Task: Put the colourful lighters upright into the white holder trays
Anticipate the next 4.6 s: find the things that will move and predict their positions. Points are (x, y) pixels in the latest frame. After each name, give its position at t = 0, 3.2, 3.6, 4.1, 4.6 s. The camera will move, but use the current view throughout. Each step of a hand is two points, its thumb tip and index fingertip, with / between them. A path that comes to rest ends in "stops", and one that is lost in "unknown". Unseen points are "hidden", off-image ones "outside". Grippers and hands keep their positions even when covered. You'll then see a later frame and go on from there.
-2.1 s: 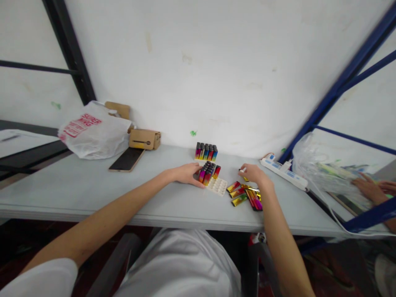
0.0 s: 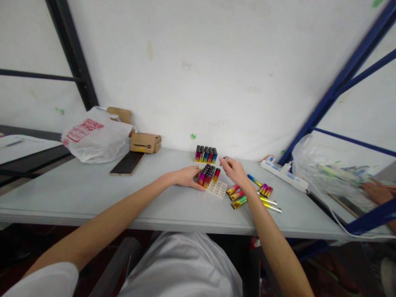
silver and gold lighter: (225, 161) (216, 177) stops
right hand: (220, 160)/(223, 168) (237, 189)/(232, 184) (235, 191)/(230, 186) (232, 193)/(230, 188) (233, 184)/(232, 179)

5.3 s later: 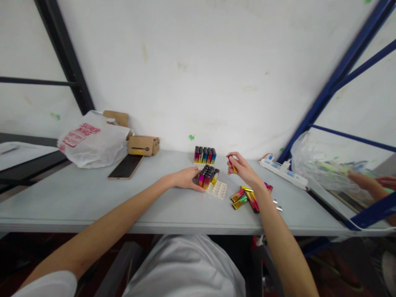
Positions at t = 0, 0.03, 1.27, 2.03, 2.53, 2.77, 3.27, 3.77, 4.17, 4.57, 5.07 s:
red and gold lighter: (233, 164) (234, 163) (224, 168) (216, 177) stops
blue and gold lighter: hidden hidden hidden hidden hidden hidden (255, 178) (253, 173) (242, 161) (233, 166) (231, 166)
right hand: (230, 159)/(228, 158) (230, 157)/(229, 158) (221, 164)/(221, 167) (212, 177)/(222, 178) (212, 179)/(221, 179) (213, 178)/(222, 181) (266, 175)/(268, 176) (252, 176)/(257, 174) (244, 164)/(243, 159) (234, 169)/(231, 165) (227, 167)/(224, 164)

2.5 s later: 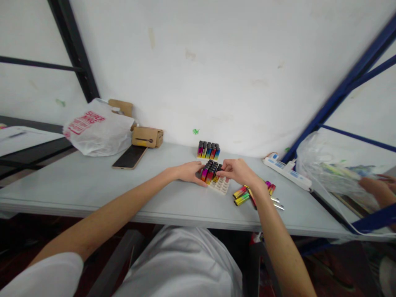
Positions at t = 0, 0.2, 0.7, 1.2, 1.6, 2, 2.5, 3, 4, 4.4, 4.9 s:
blue and gold lighter: hidden hidden (258, 176) (256, 171) (247, 158) (237, 163) (235, 162) (231, 163) (226, 178) (220, 175) (218, 178)
right hand: (215, 174)/(224, 175) (216, 173)/(225, 177) (270, 174)/(271, 175) (255, 174)/(260, 173) (248, 161)/(247, 157) (238, 165)/(235, 162) (231, 163)/(228, 160) (229, 151)/(231, 166) (223, 172)/(224, 171) (218, 172)/(224, 173) (220, 175)/(225, 175)

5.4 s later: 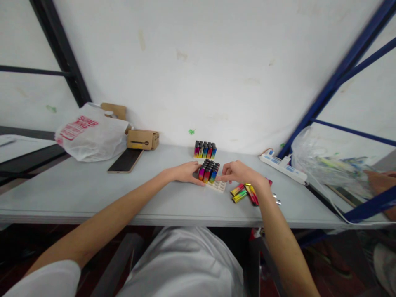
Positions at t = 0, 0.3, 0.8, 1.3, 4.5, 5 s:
silver and gold lighter: hidden hidden hidden hidden (238, 141) (234, 152)
green and gold lighter: (239, 196) (239, 196) (239, 196) (238, 196) (236, 188) (236, 188)
pinkish red and gold lighter: (237, 190) (237, 190) (237, 190) (236, 188) (230, 182) (230, 182)
right hand: (216, 180)/(225, 180) (254, 173)/(255, 170) (259, 180)/(263, 177) (243, 187)/(243, 178) (232, 151)/(229, 155) (225, 158)/(231, 168)

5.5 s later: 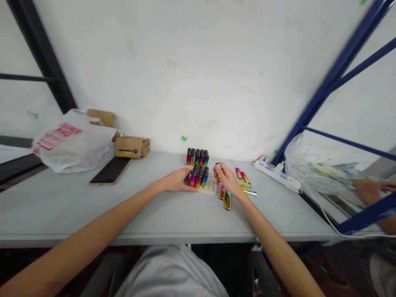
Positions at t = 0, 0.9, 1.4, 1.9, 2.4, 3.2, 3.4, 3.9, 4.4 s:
silver and gold lighter: (218, 172) (205, 179) (197, 188) stops
purple and gold lighter: (239, 173) (239, 173) (238, 170) (234, 162) (225, 166) (219, 168) (211, 178) (211, 181) (209, 181)
red and gold lighter: (245, 177) (245, 177) (245, 177) (245, 177) (245, 177) (245, 177) (245, 177) (245, 177) (239, 170)
white holder tray: (204, 185) (203, 185) (203, 184) (202, 184) (199, 191) stops
left hand: (197, 191)/(198, 175) (197, 191)/(198, 175) (197, 191)/(196, 176) (195, 191)/(194, 178) (190, 195)/(186, 182) stops
right hand: (214, 167)/(214, 174) (202, 188)/(209, 188) (236, 170)/(239, 170) (230, 162)/(231, 161) (219, 161)/(223, 170) (214, 166)/(213, 172) (208, 174)/(213, 181) (210, 181)/(217, 185) (231, 166)/(230, 170)

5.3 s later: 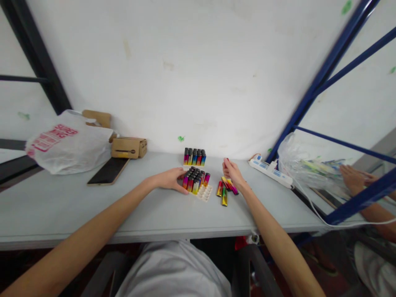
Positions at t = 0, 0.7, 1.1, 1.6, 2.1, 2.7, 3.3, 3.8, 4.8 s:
red and gold lighter: (228, 164) (223, 167) (214, 178) (207, 182) stops
silver and gold lighter: (241, 183) (241, 183) (241, 183) (241, 183) (241, 183) (241, 182) (240, 181) (231, 167) (220, 168)
right hand: (223, 159)/(224, 168) (219, 163)/(217, 171) (212, 176)/(217, 184) (205, 183)/(213, 187) (203, 182)/(210, 185) (228, 178)/(230, 178) (239, 183)/(241, 183) (227, 163)/(229, 170) (214, 166)/(220, 174)

